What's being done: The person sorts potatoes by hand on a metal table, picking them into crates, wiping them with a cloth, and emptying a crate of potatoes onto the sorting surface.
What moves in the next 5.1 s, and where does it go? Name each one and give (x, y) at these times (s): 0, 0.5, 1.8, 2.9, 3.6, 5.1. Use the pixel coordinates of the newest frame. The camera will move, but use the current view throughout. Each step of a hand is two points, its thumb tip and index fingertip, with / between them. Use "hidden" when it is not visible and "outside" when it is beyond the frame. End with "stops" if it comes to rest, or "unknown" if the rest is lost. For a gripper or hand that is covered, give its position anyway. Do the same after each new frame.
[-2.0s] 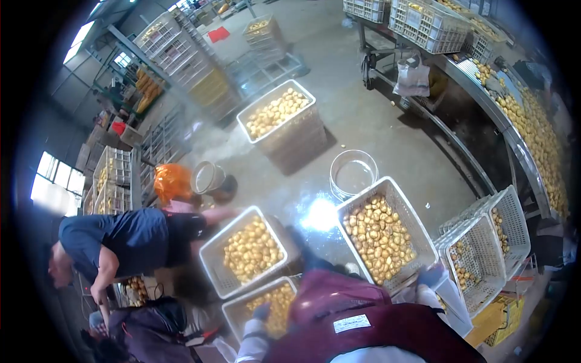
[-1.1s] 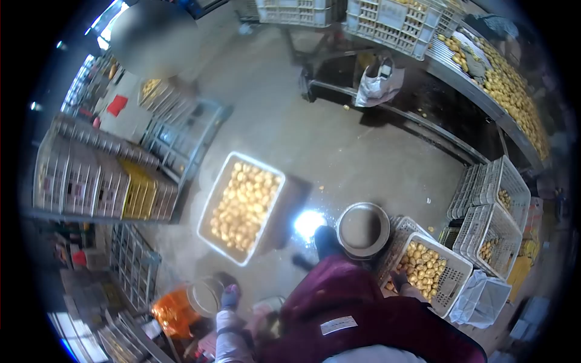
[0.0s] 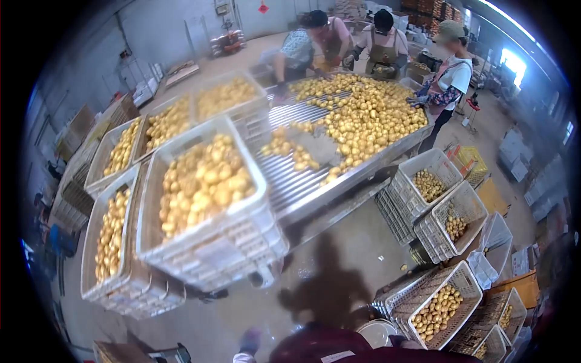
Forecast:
gray wiping cloth: (318, 146) (318, 146) (305, 142) (310, 143) (315, 148) (315, 148)
left hand: (261, 333)/(259, 333) (345, 221)/(343, 213) (334, 138)/(326, 129) (338, 127)/(330, 124) (354, 113)/(356, 118) (356, 122)/(360, 125)
right hand: (390, 337)/(388, 338) (400, 301)/(397, 305) (377, 112)/(380, 102) (361, 116)/(358, 111) (358, 120)/(356, 116) (337, 128)/(333, 127)

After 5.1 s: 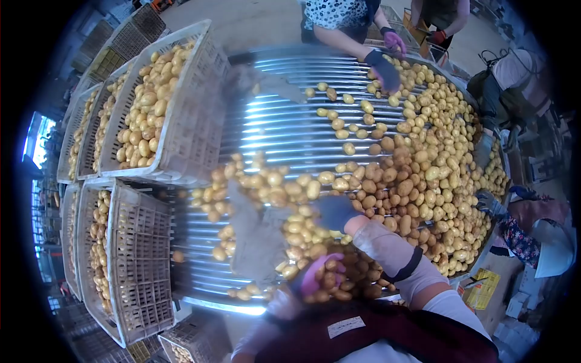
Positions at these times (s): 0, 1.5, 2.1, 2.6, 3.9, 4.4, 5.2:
handful of potatoes: (330, 273) (414, 345) outside (376, 361) hidden hidden hidden
left hand: (331, 263)/(342, 260) (411, 349)/(423, 339) outside (389, 362)/(402, 353) (431, 286)/(446, 268) (433, 294)/(452, 281) outside/(436, 355)
right hand: (317, 221)/(316, 208) (424, 340)/(419, 339) outside/(420, 352) outside/(386, 359) (404, 322)/(409, 325) outside (407, 285)/(423, 276)

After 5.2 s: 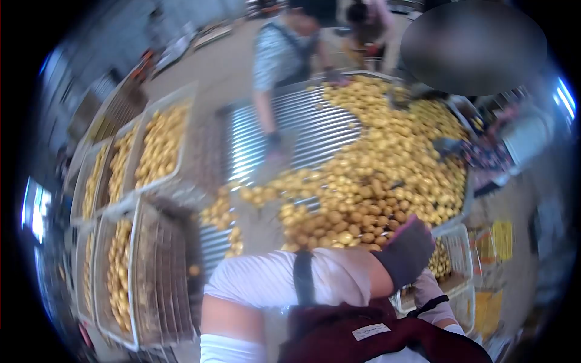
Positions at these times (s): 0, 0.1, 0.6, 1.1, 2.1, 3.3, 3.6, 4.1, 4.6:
gray wiping cloth: (259, 227) (259, 227) (259, 227) (259, 227) (240, 253) (259, 226) (312, 179) (239, 233) (239, 233)
left hand: (425, 269)/(439, 243) (420, 273)/(433, 243) (436, 261)/(445, 224) (316, 197)/(298, 175) (217, 248)/(213, 255) (248, 217)/(250, 225) (303, 177)/(297, 183) (214, 275)/(205, 275) (309, 262)/(290, 238)
right hand: (399, 233)/(410, 220) (388, 236)/(396, 223) (405, 235)/(413, 223) (401, 237)/(412, 225) (391, 221)/(397, 207) (391, 221)/(399, 208) (392, 224)/(399, 209) (373, 219)/(382, 202) (366, 196)/(363, 180)

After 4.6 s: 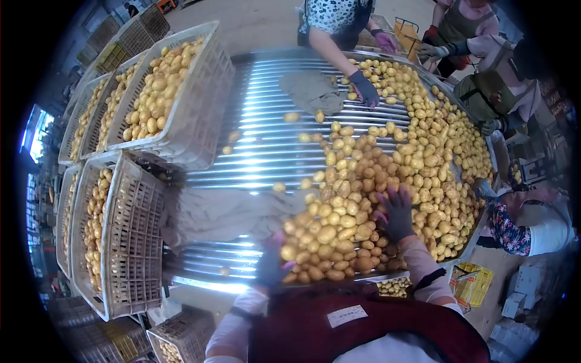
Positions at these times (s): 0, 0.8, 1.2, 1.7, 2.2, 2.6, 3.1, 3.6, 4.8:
gray wiping cloth: (230, 215) (230, 215) (230, 215) (230, 215) (230, 215) (230, 215) (234, 208) (209, 215) (209, 215)
handful of potatoes: hidden hidden (322, 179) (334, 215) (390, 267) (413, 352) hidden hidden hidden
left hand: (293, 262)/(281, 234) (307, 227)/(307, 209) (302, 229)/(298, 214) (264, 212)/(282, 200) (346, 260)/(354, 230) (309, 227)/(308, 202) (225, 202)/(213, 194) (281, 238)/(282, 224) (341, 248)/(341, 219)
right hand: (377, 213)/(380, 195) (324, 204)/(323, 189) (319, 187)/(323, 175) (332, 206)/(321, 198) (413, 259)/(397, 250) (418, 361)/(415, 351) (348, 255)/(351, 237) (354, 176)/(355, 162) (398, 268)/(392, 257)

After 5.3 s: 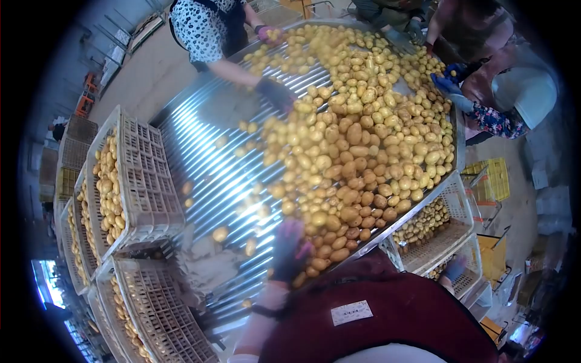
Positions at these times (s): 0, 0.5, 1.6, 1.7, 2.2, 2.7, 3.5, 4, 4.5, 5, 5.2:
handful of potatoes: hidden hidden hidden hidden hidden (291, 209) (289, 203) (339, 197) (352, 192) (349, 201) (365, 204)
left hand: (307, 241)/(300, 222) (266, 238)/(260, 228) (298, 234)/(289, 218) (295, 231)/(286, 218) (287, 221)/(284, 213) (290, 225)/(284, 214) (294, 215)/(282, 202) (318, 212)/(302, 190) (368, 222)/(364, 204) (369, 217)/(362, 212) (377, 234)/(377, 220)
right hand: (460, 253)/(465, 250) (357, 164)/(361, 154) (329, 215)/(322, 197) (329, 215)/(323, 196) (317, 204)/(313, 197) (298, 211)/(287, 190) (287, 192)/(276, 201) (332, 213)/(330, 184) (367, 190)/(350, 185) (361, 197)/(351, 199) (383, 194)/(368, 200)

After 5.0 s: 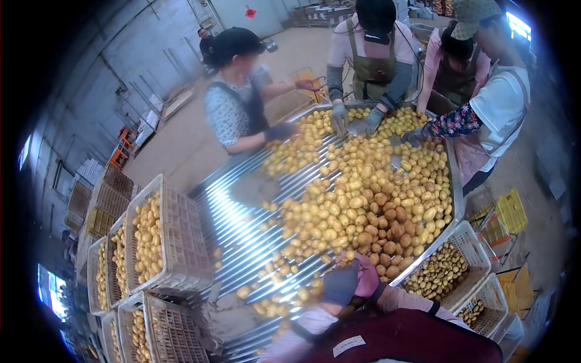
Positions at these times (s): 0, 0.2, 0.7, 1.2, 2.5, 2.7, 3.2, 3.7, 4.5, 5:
handful of potatoes: (343, 260) (352, 260) (472, 256) hidden hidden hidden hidden hidden hidden hidden
handful of potatoes: hidden hidden hidden hidden hidden hidden hidden (312, 250) (305, 255) (320, 258)
left hand: (363, 272)/(357, 268) (366, 284)/(365, 273) (409, 288)/(409, 266) (281, 293)/(266, 283) (290, 303)/(274, 290) (290, 302)/(273, 290) (309, 265)/(301, 250) (302, 253)/(301, 244) (304, 257)/(301, 244) (326, 263)/(317, 241)
right hand: (353, 256)/(345, 258) (368, 251)/(354, 256) (485, 253)/(479, 247) (426, 220)/(436, 209) (340, 176)/(336, 164) (337, 231)/(333, 218) (337, 247)/(325, 227) (320, 257)/(307, 237) (303, 245)/(300, 248) (319, 241)/(312, 244)

